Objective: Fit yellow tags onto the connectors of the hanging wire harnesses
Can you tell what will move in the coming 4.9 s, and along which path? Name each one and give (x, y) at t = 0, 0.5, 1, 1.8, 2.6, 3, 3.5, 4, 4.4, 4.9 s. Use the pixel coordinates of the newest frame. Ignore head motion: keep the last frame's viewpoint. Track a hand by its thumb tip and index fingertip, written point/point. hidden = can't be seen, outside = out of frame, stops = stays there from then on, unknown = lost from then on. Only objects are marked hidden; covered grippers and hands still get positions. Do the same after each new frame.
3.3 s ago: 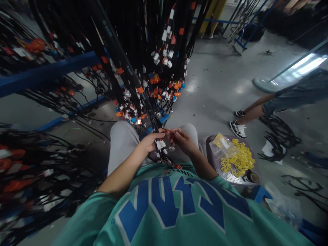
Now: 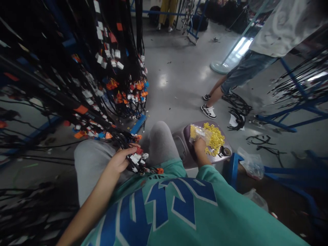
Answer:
black wire harness bundle with connectors: (133, 152) (133, 153) (134, 155) (131, 160) (133, 159) stops
right hand: (198, 141)/(196, 140) (194, 141)/(194, 143) (183, 141)/(184, 140) (147, 155)/(148, 156) (146, 154)/(146, 155) (143, 154)/(145, 155) (144, 157)/(143, 155) (146, 157)/(142, 157) (147, 156)/(144, 157) (145, 155)/(145, 151)

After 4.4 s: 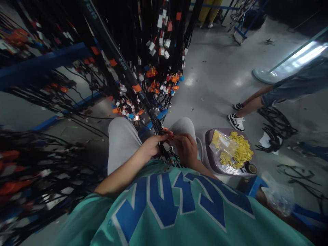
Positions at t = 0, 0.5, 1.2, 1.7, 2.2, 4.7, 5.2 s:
black wire harness bundle with connectors: (163, 139) (163, 139) (164, 138) (162, 137) (161, 138) (149, 129) (151, 131)
left hand: (173, 135)/(171, 133) (171, 136)/(170, 134) (171, 135)/(171, 133) (169, 135)/(170, 131) (163, 137)/(164, 137) (151, 122)/(151, 126) (149, 111)/(149, 116)
right hand: (175, 140)/(172, 140) (174, 138)/(174, 135) (174, 134)/(174, 136) (176, 132)/(175, 132) (178, 129)/(176, 129) (150, 120)/(151, 122) (176, 128)/(167, 126)

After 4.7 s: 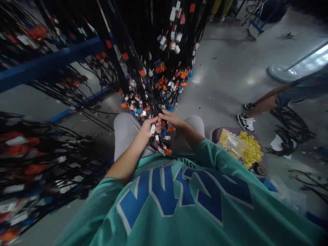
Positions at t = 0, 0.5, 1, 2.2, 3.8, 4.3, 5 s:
black wire harness bundle with connectors: (156, 123) (159, 125) (161, 129) (171, 125) (167, 124) stops
left hand: (159, 116)/(158, 120) (158, 105)/(158, 110) (169, 126)/(168, 123) (176, 121)/(175, 118) (173, 122)/(172, 118) stops
right hand: (158, 114)/(158, 117) (184, 123)/(174, 121) (181, 123)/(178, 127) unknown

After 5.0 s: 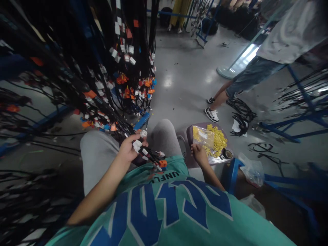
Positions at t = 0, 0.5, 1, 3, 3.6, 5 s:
left hand: (141, 136)/(141, 133) (139, 143)/(140, 140) (140, 142)/(141, 139) (144, 141)/(141, 141) (139, 143)/(146, 136) (138, 140)/(139, 136)
right hand: (192, 145)/(190, 147) (156, 142)/(158, 142) (147, 144)/(148, 144) (141, 144)/(144, 142) (150, 135)/(149, 133) (156, 163)/(153, 157)

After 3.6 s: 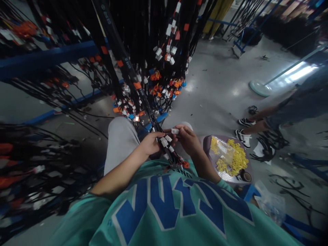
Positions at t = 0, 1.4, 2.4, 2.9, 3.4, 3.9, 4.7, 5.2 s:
left hand: (164, 136)/(172, 131) (163, 133)/(165, 130) (161, 137)/(172, 126) (163, 138)/(170, 130) (165, 138)/(166, 136) (164, 138)/(167, 133) (170, 134)/(169, 135) (172, 137)/(172, 135)
right hand: (178, 131)/(176, 129) (178, 159)/(174, 152) (165, 139)/(163, 141) (175, 128)/(175, 133) (177, 129)/(178, 131) (175, 141)/(176, 139) (181, 119)/(184, 122) (175, 117)/(171, 119)

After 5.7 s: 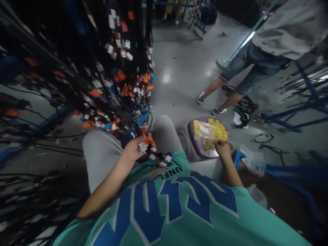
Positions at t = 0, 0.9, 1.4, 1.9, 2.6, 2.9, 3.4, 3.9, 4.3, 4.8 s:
right hand: (215, 143)/(213, 145) (200, 136)/(200, 138) (203, 137)/(202, 138) unknown

